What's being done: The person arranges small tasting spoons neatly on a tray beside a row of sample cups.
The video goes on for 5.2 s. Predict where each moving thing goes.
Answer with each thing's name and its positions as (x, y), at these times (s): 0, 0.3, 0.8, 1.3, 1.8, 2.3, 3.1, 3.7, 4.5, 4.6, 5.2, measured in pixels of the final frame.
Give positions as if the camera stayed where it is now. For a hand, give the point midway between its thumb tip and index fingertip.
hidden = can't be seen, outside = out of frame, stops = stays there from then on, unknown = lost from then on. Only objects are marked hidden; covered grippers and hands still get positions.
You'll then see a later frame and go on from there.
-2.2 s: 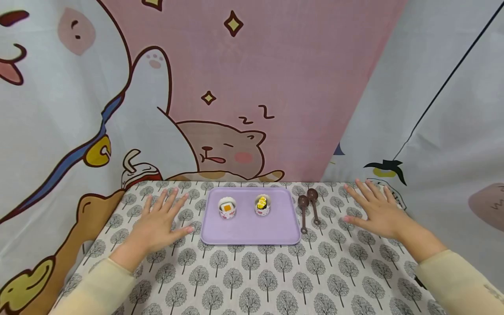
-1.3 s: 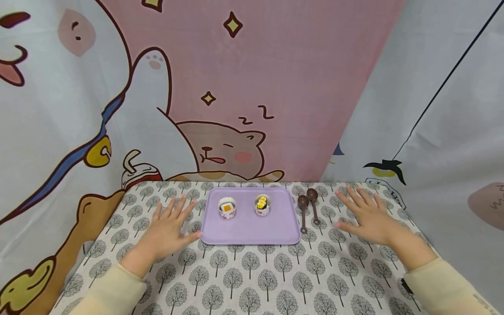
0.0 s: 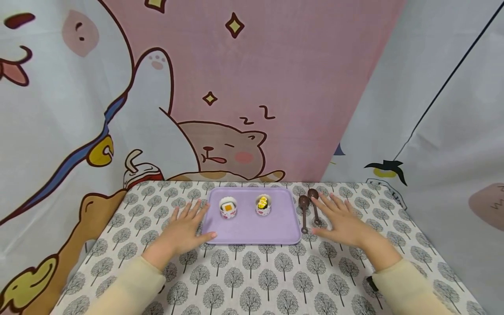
right hand: (318, 213) (312, 216) (304, 220) (298, 225) (296, 228) (298, 231) (299, 231) (300, 232) (307, 217) (308, 216) (316, 206)

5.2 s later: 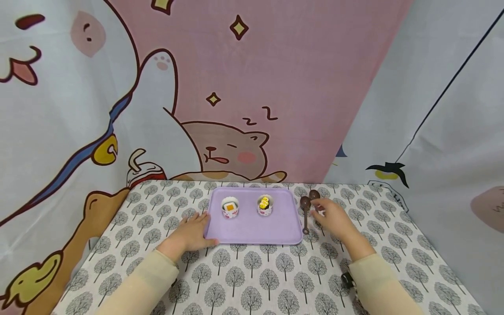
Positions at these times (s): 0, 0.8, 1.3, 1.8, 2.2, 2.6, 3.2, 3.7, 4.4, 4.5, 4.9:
right hand: (317, 207) (322, 201) (323, 207) (324, 210) (323, 211) (323, 211) (325, 213) (328, 215) (327, 217) (326, 216) (322, 214)

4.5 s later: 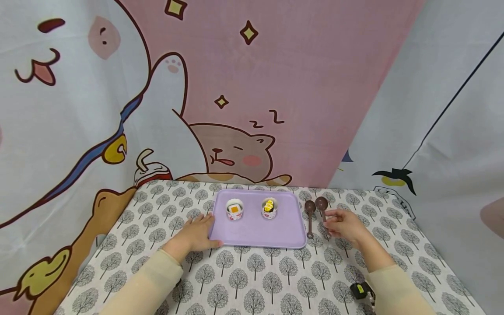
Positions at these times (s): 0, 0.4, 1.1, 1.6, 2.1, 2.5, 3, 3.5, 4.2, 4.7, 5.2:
brown tasting spoon: (324, 217) (321, 216) (310, 212) (300, 212) (292, 212) (287, 211) (278, 213) (269, 214) (257, 215) (254, 220) (253, 221)
right hand: (331, 221) (327, 218) (317, 215) (307, 215) (299, 216) (293, 215) (284, 216) (275, 217) (264, 218) (259, 223) (257, 225)

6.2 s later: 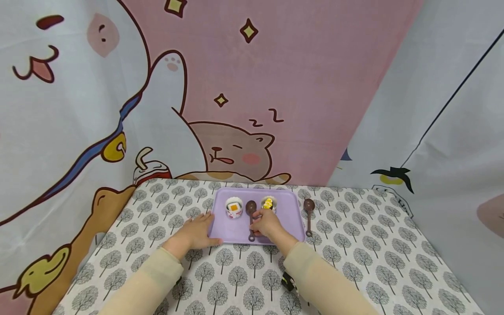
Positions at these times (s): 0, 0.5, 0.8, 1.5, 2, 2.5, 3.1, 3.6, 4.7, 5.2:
right hand: (256, 224) (258, 224) (257, 223) (259, 225) (262, 227) (266, 226) (271, 225) (278, 225) (291, 218) (299, 213)

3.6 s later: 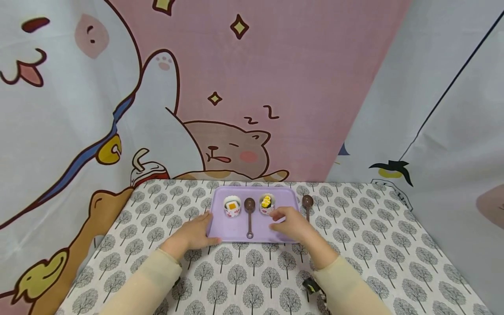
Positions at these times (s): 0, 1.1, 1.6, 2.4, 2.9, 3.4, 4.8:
right hand: (276, 222) (289, 216) (297, 210) (309, 206) (313, 207) (315, 211) (314, 217)

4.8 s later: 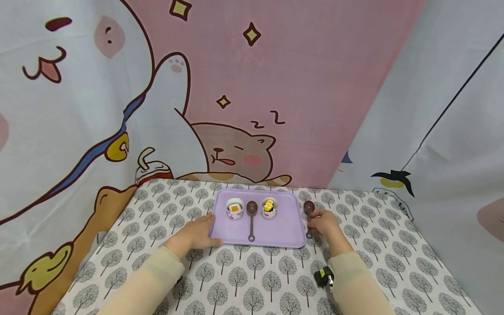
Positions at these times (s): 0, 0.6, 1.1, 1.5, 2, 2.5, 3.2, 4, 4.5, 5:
brown tasting spoon: (309, 220) (308, 219) (308, 220) (309, 220) (309, 221) (309, 220) (302, 220) (293, 219) (289, 220) (287, 222)
right hand: (316, 222) (315, 222) (315, 223) (316, 223) (316, 222) (315, 222) (308, 223) (299, 223) (295, 224) (293, 225)

